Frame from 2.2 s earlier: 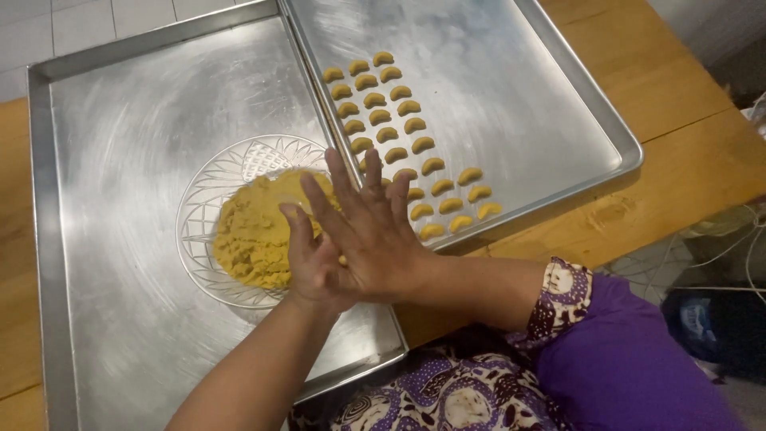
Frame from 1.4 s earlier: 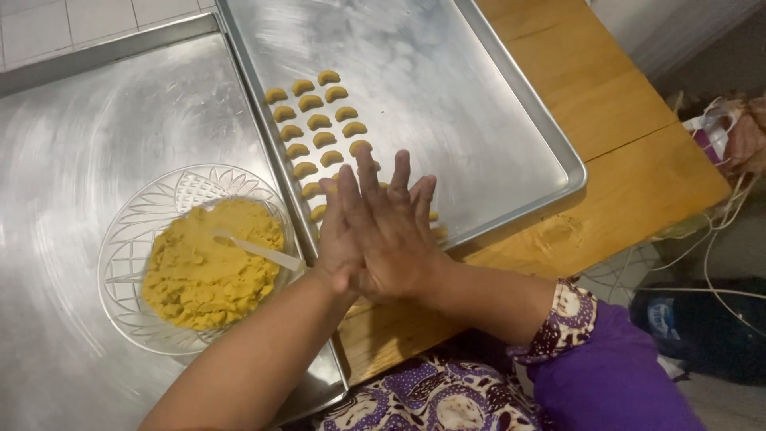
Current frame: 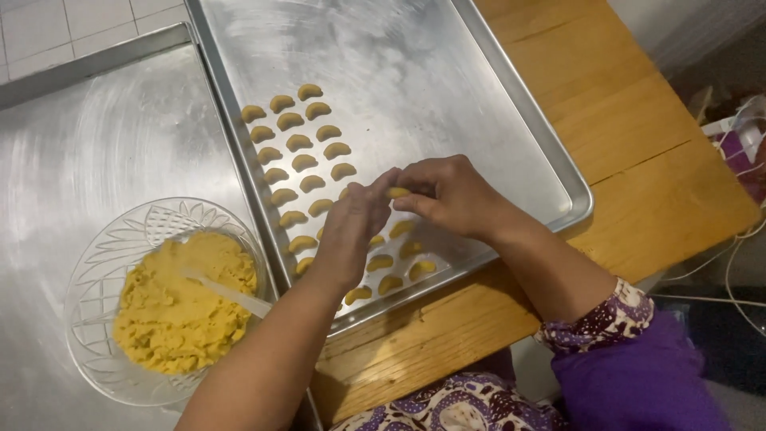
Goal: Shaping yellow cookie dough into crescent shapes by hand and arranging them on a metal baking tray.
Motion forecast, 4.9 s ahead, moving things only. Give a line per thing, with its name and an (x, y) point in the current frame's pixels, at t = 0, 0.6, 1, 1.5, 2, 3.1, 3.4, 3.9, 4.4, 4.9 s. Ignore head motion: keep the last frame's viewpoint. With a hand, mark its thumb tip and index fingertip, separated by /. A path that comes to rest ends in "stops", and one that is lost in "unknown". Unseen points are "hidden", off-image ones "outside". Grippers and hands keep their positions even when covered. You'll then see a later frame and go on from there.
translucent plastic spoon: (227, 293) (227, 293) (227, 293) (227, 293) (227, 293) (220, 254) (217, 242) (180, 246) (195, 288) (201, 271)
yellow dough crescent: (399, 193) (396, 199) (392, 207) (392, 208) (393, 207) (384, 214) stops
left hand: (348, 188)/(395, 176) (362, 191)/(364, 177) (366, 226)/(372, 210) (361, 245)/(374, 215) (364, 241)/(376, 216) (194, 322)/(166, 280) (186, 308)/(165, 280) (186, 303)/(170, 284) (183, 299)/(164, 280) (186, 296)/(171, 280)
right hand: (395, 201)/(390, 187) (394, 201)/(393, 195) (392, 206)/(392, 195) (406, 205)/(402, 198) (404, 204)/(403, 196) (264, 278)/(247, 260) (254, 253)/(237, 231) (213, 248)/(211, 243) (220, 287)/(231, 283) (217, 275)/(240, 271)

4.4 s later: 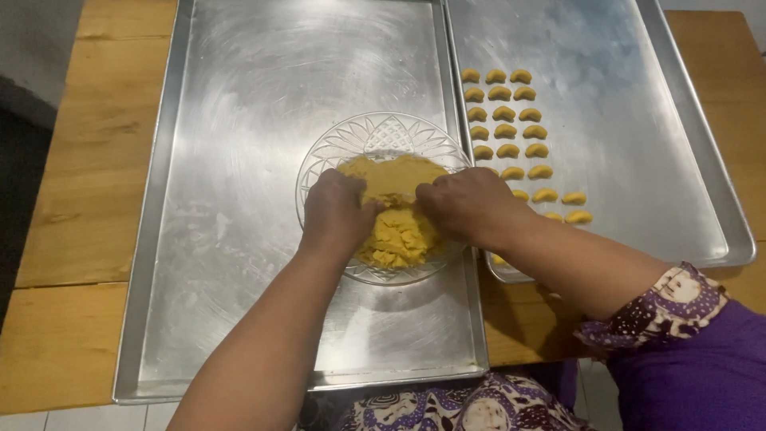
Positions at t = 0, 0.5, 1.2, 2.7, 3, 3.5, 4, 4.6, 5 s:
translucent plastic spoon: (407, 200) (433, 184) (427, 212) hidden (440, 203) stops
yellow dough crescent: hidden (420, 180) (404, 217) hidden hidden hidden hidden hidden hidden
left hand: (378, 207)/(362, 186) (376, 207)/(363, 189) (432, 223)/(405, 179) (454, 333)/(410, 194) (547, 269)/(590, 145) (599, 147)/(699, 178) (621, 153)/(706, 175) (615, 254)/(661, 158) (609, 270)/(677, 158)
right hand: (441, 204)/(440, 206) (456, 191)/(464, 197) (442, 215)/(448, 231) (418, 212)/(436, 134) (566, 254)/(599, 138) (589, 296)/(630, 193) (646, 203)/(668, 128) (606, 229)/(655, 138) (586, 209)/(659, 137)

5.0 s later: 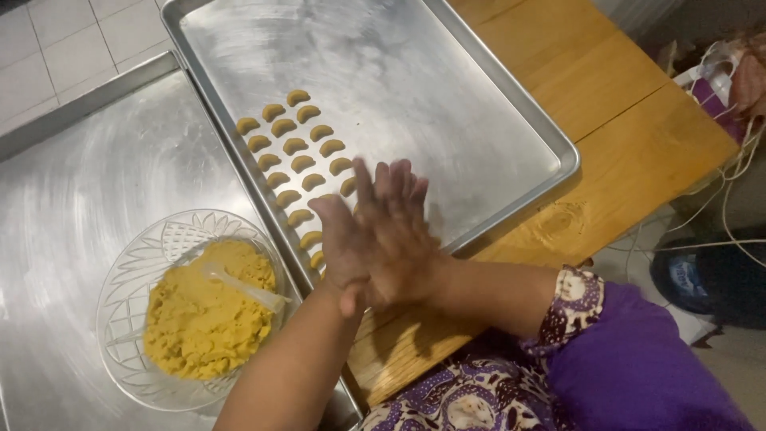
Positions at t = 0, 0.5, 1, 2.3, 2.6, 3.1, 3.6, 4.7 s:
translucent plastic spoon: (247, 287) (247, 287) (247, 287) (247, 287) (247, 287) (247, 287) (247, 287) (217, 279)
yellow dough crescent: hidden hidden (388, 220) (382, 173) stops
left hand: (341, 330)/(331, 197) (299, 202)/(422, 157) (326, 185)/(412, 165) (288, 181)/(320, 159) (323, 180)/(346, 169) (341, 179)/(360, 171) (362, 180)/(363, 173) (151, 303)/(143, 289)
right hand: (342, 247)/(369, 142) (350, 212)/(366, 131) (375, 188)/(396, 95) (384, 169)/(384, 163) (380, 173)/(380, 166) (392, 168)/(389, 164) (396, 160)/(393, 150) (243, 297)/(248, 275)

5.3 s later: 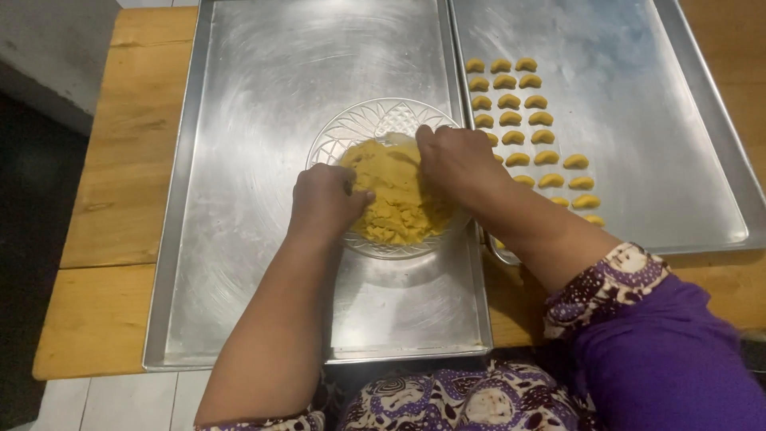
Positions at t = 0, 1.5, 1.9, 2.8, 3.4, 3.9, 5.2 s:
translucent plastic spoon: (405, 142) (423, 196) (430, 193) (447, 185) stops
left hand: (370, 201)/(354, 193) (406, 180)/(405, 166) (389, 165)/(388, 182) (588, 130)/(703, 168) (542, 143)/(664, 143) (574, 189)/(679, 120) (577, 143)/(694, 109)
right hand: (432, 156)/(434, 148) (435, 201)/(432, 209) (432, 193)/(434, 186) (562, 187)/(638, 120) (572, 213)/(633, 120) (590, 146)/(682, 87) (531, 189)/(614, 125)

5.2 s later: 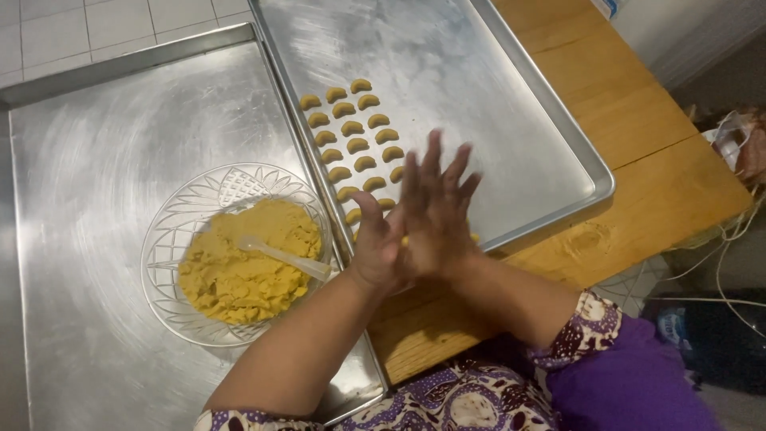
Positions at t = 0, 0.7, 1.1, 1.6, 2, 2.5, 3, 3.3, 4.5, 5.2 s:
translucent plastic spoon: (285, 256) (285, 256) (285, 256) (285, 256) (285, 256) (285, 256) (285, 256) (285, 256) (285, 256) (251, 217)
yellow dough crescent: (405, 241) (410, 232) (433, 232) (443, 212) (433, 143) (418, 154) (420, 156) (421, 155) stops
left hand: (341, 209)/(441, 141) (343, 190)/(435, 169) (384, 192)/(424, 172) (431, 191)/(425, 164) (401, 125)/(408, 119) (406, 178)/(406, 158) (405, 184)/(405, 156) (403, 184)/(406, 161) (255, 238)/(259, 207) (231, 278)/(197, 246)
right hand: (374, 227)/(412, 154) (431, 213)/(432, 159) (431, 240)/(429, 219) (443, 214)/(439, 203) (439, 147)/(435, 137) (417, 155)/(416, 145) (432, 158)/(428, 148) (429, 158)/(427, 147) (343, 243)/(337, 223) (281, 230)/(277, 214)

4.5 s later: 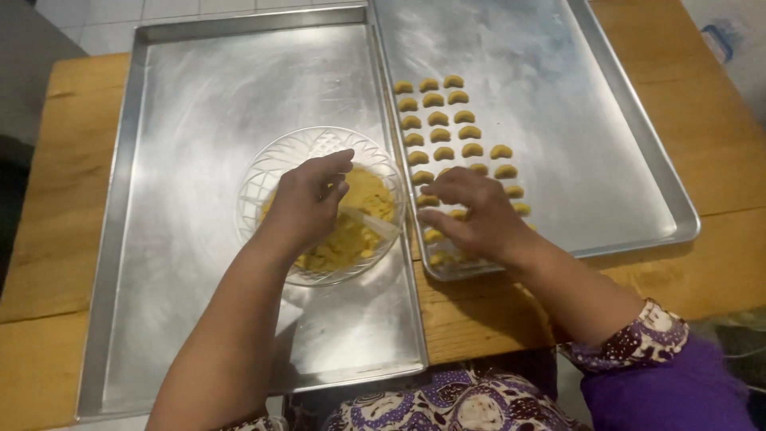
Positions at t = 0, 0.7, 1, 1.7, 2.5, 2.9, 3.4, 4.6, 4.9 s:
translucent plastic spoon: (369, 220) (330, 174) (317, 174) (352, 201) (375, 184) (369, 187) hidden hidden (418, 208)
small lump of yellow dough: hidden hidden hidden (330, 200) (332, 192) (334, 188) (346, 197) hidden hidden
left hand: (340, 188)/(350, 161) (304, 222)/(281, 187) (304, 219)/(271, 191) (325, 203)/(298, 157) (326, 186)/(326, 167) (330, 184)/(342, 167) (361, 195)/(373, 183) (416, 139)/(511, 143) (481, 141)/(560, 153)
right hand: (418, 211)/(417, 190) (355, 191)/(354, 176) (350, 184)/(343, 178) (369, 206)/(372, 205) (398, 215)/(396, 204) (378, 203)/(373, 184) (355, 198)/(352, 193) (435, 225)/(457, 119) (481, 286)/(515, 183)

